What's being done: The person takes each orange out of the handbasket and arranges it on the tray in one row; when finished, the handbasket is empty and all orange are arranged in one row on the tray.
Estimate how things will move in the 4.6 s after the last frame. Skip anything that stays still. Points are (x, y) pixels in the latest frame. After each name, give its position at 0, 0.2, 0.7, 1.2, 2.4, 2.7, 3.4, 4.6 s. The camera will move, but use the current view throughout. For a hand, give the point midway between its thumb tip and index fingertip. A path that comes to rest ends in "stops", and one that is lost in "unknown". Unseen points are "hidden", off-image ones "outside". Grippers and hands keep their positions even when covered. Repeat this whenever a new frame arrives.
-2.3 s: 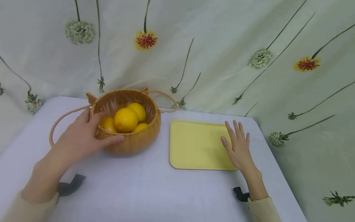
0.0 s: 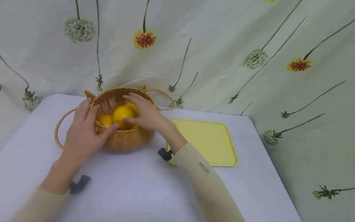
orange: (123, 117) (123, 116) (122, 115) (122, 110) (168, 107) (182, 105) (184, 115) (177, 121)
left hand: (102, 116) (103, 116) (102, 115) (101, 114) (97, 110) stops
right hand: (116, 108) (112, 112) (114, 115) (116, 111) (160, 106) (172, 105) (177, 112) (167, 118)

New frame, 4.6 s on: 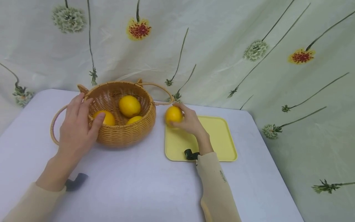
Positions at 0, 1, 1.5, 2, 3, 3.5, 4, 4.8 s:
right hand: (165, 113) (168, 100) (154, 98) (127, 94) (96, 111) (101, 117) (99, 117) (98, 115)

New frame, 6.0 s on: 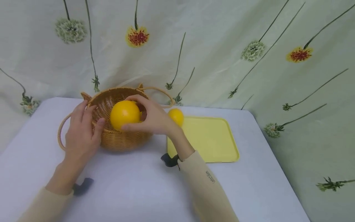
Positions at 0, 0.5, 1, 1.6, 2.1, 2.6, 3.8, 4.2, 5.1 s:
orange: (125, 115) (146, 117) (172, 116) (194, 113) (194, 118) (192, 121) stops
right hand: (118, 113) (140, 115) (164, 114) (186, 111) (186, 117) (185, 117) (180, 107) (173, 107) (125, 99)

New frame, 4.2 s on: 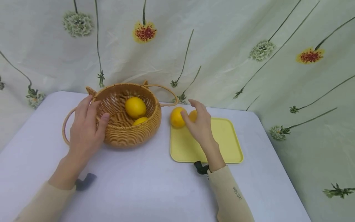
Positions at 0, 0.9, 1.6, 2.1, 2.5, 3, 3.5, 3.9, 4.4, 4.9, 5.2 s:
orange: (135, 107) (135, 107) (132, 107) (123, 111) (119, 111) (111, 115) (107, 119) (109, 115) (119, 98) (152, 94) (178, 102)
right hand: (178, 106) (130, 96) (120, 101) (115, 108) (113, 113) (104, 115) (101, 119) (100, 115) (110, 98) (142, 92) (169, 99)

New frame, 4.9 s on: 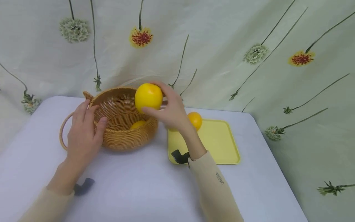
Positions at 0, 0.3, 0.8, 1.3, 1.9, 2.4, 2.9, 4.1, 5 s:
orange: (149, 98) (175, 105) (198, 108) (214, 115) (211, 123) stops
right hand: (140, 95) (166, 102) (189, 104) (205, 110) (203, 117) (204, 116) (208, 113) (185, 106) (131, 98)

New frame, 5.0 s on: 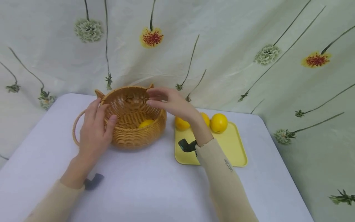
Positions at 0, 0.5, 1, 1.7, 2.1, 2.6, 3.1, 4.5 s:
orange: (146, 124) (146, 124) (142, 123) (136, 121) (131, 108) (137, 102) (145, 110) (217, 113)
right hand: (141, 98) (128, 107) (131, 122) (131, 123) (124, 108) (128, 100) (137, 108) (211, 109)

